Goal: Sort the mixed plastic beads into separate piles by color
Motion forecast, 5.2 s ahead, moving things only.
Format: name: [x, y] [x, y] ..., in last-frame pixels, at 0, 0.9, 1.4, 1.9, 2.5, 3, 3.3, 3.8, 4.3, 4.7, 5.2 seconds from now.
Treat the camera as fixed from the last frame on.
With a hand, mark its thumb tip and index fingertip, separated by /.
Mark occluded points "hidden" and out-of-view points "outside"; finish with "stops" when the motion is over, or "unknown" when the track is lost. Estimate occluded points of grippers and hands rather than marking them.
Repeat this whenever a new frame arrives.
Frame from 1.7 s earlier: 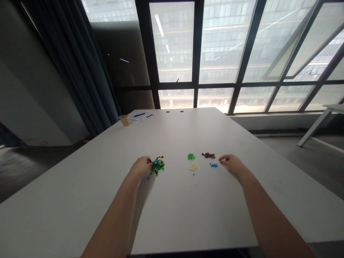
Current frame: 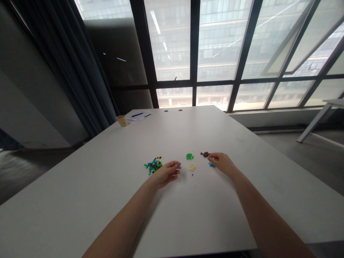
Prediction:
small blue plastic bead: [179, 168] [186, 171] [203, 157] [217, 164] [218, 164] [218, 164] [218, 164] [218, 164] hidden hidden hidden
small blue plastic bead: hidden hidden hidden hidden hidden hidden [150, 163] [154, 156] [177, 160] [179, 162] [185, 166]
left hand: [180, 166]/[179, 165] [187, 169]/[185, 166] [186, 168]/[184, 166] [182, 166]/[180, 163] [169, 156]/[168, 154] [144, 164]/[148, 161] [148, 164]/[151, 162] [155, 157]/[156, 155] [177, 162]/[176, 160] [178, 164]/[180, 163] [185, 168]/[187, 168]
right hand: [209, 158]/[208, 159] [189, 171]/[186, 169] [204, 159]/[202, 158] [219, 164]/[217, 163] [220, 159]/[220, 159] [218, 153]/[221, 161] [217, 154]/[221, 162] [216, 154]/[220, 162] [210, 155]/[216, 163] [204, 157]/[208, 164] [189, 169]/[187, 164]

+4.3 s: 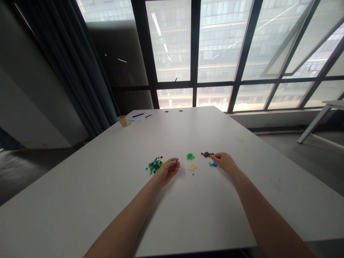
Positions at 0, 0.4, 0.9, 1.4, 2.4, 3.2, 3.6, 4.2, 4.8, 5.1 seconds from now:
small blue plastic bead: [177, 160] [179, 162] [185, 166] [187, 168] [210, 156] [219, 165] [219, 165] [219, 165] hidden hidden
small blue plastic bead: hidden hidden hidden hidden hidden hidden hidden [150, 159] [172, 158] [178, 163]
left hand: [177, 162]/[177, 160] [178, 164]/[180, 163] [185, 167]/[187, 168] [187, 170]/[189, 170] [183, 165]/[183, 166] [150, 156]/[152, 155] [148, 166]/[151, 163] [149, 163]/[152, 158] [171, 159]/[168, 155] [179, 163]/[175, 158]
right hand: [210, 156]/[216, 163] [204, 157]/[207, 164] [189, 169]/[187, 164] [189, 170]/[186, 168] [212, 158]/[210, 157] [220, 150]/[218, 151] [217, 153]/[216, 155] [215, 155]/[213, 157] [212, 156]/[212, 158] [210, 157]/[209, 160]

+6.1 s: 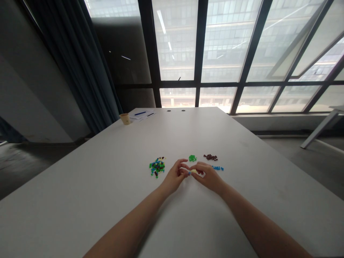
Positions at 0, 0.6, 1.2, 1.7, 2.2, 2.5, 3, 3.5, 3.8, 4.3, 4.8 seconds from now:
small blue plastic bead: [190, 173] [211, 158] [223, 167] hidden hidden hidden hidden hidden hidden hidden hidden
small blue plastic bead: hidden hidden hidden hidden hidden hidden hidden [160, 158] [175, 161] [184, 169] [188, 171]
left hand: [191, 172]/[188, 162] [186, 169]/[185, 161] [185, 168]/[184, 161] [180, 164]/[180, 158] [150, 157]/[153, 155] [154, 161]/[159, 159] [155, 161]/[157, 161] [160, 157]/[161, 158] [174, 160]/[175, 159] [184, 165]/[186, 166] [188, 169]/[190, 172]
right hand: [193, 174]/[189, 171] [211, 160]/[209, 160] [223, 165]/[221, 164] [223, 165]/[220, 165] [224, 163]/[221, 163] [223, 162]/[220, 163] [221, 161]/[219, 163] [220, 160]/[219, 162] [217, 160]/[216, 162] [201, 167]/[198, 169] [195, 174]/[190, 170]

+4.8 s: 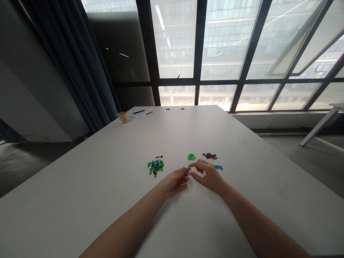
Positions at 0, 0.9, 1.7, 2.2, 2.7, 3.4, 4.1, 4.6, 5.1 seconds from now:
small blue plastic bead: [187, 170] [192, 169] [215, 166] hidden hidden hidden hidden hidden hidden
small blue plastic bead: hidden hidden hidden hidden hidden [155, 159] [160, 157] [185, 164] [188, 168]
left hand: [187, 168]/[188, 171] [186, 168]/[190, 170] [181, 162]/[184, 166] [148, 150]/[150, 148] [155, 162]/[155, 160] [153, 159]/[157, 158] [161, 159]/[160, 154] [185, 166]/[179, 156] [189, 171]/[184, 159]
right hand: [193, 173]/[189, 169] [196, 169]/[193, 168] [217, 168]/[215, 167] [218, 156]/[219, 163] [217, 157]/[218, 163] [217, 157]/[218, 163] [214, 158]/[215, 163] [195, 167]/[193, 162] [192, 172]/[189, 168]

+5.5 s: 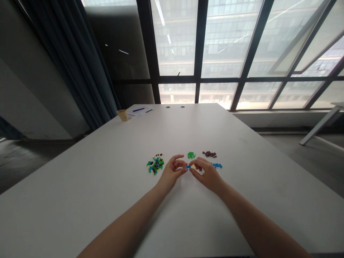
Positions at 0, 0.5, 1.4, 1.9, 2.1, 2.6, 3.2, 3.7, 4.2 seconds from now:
small blue plastic bead: [189, 167] [222, 157] hidden hidden hidden hidden hidden hidden hidden
small blue plastic bead: hidden hidden hidden hidden hidden hidden [158, 157] [170, 156] [181, 164]
left hand: [188, 169]/[184, 157] [181, 163]/[177, 155] [150, 153]/[152, 151] [156, 161]/[160, 158] [156, 161]/[158, 159] [157, 161]/[159, 159] [159, 157]/[160, 156] [170, 155]/[171, 154] [181, 164]/[182, 161]
right hand: [192, 169]/[189, 168] [223, 158]/[224, 158] [222, 157]/[223, 158] [219, 157]/[220, 159] [219, 157]/[220, 159] [219, 157]/[220, 159] [219, 157]/[220, 159] [213, 158]/[214, 161] [203, 165]/[203, 167]

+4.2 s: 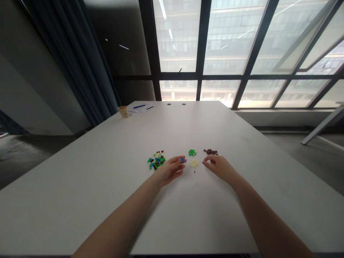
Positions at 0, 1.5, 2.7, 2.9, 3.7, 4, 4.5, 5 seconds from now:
small blue plastic bead: [182, 161] [187, 165] [202, 160] [215, 162] [220, 164] hidden hidden hidden
left hand: [182, 161]/[184, 158] [187, 165]/[189, 164] [188, 166]/[189, 166] [187, 165]/[188, 165] [187, 165]/[188, 166] [171, 152]/[171, 152] [149, 159]/[153, 157] [148, 162]/[151, 160]
right hand: [204, 162]/[204, 165] [196, 165]/[193, 163] [203, 162]/[201, 159] [217, 163]/[215, 161] [221, 166]/[219, 164] [217, 157]/[222, 163] [215, 163]/[225, 168] [215, 164]/[224, 168]

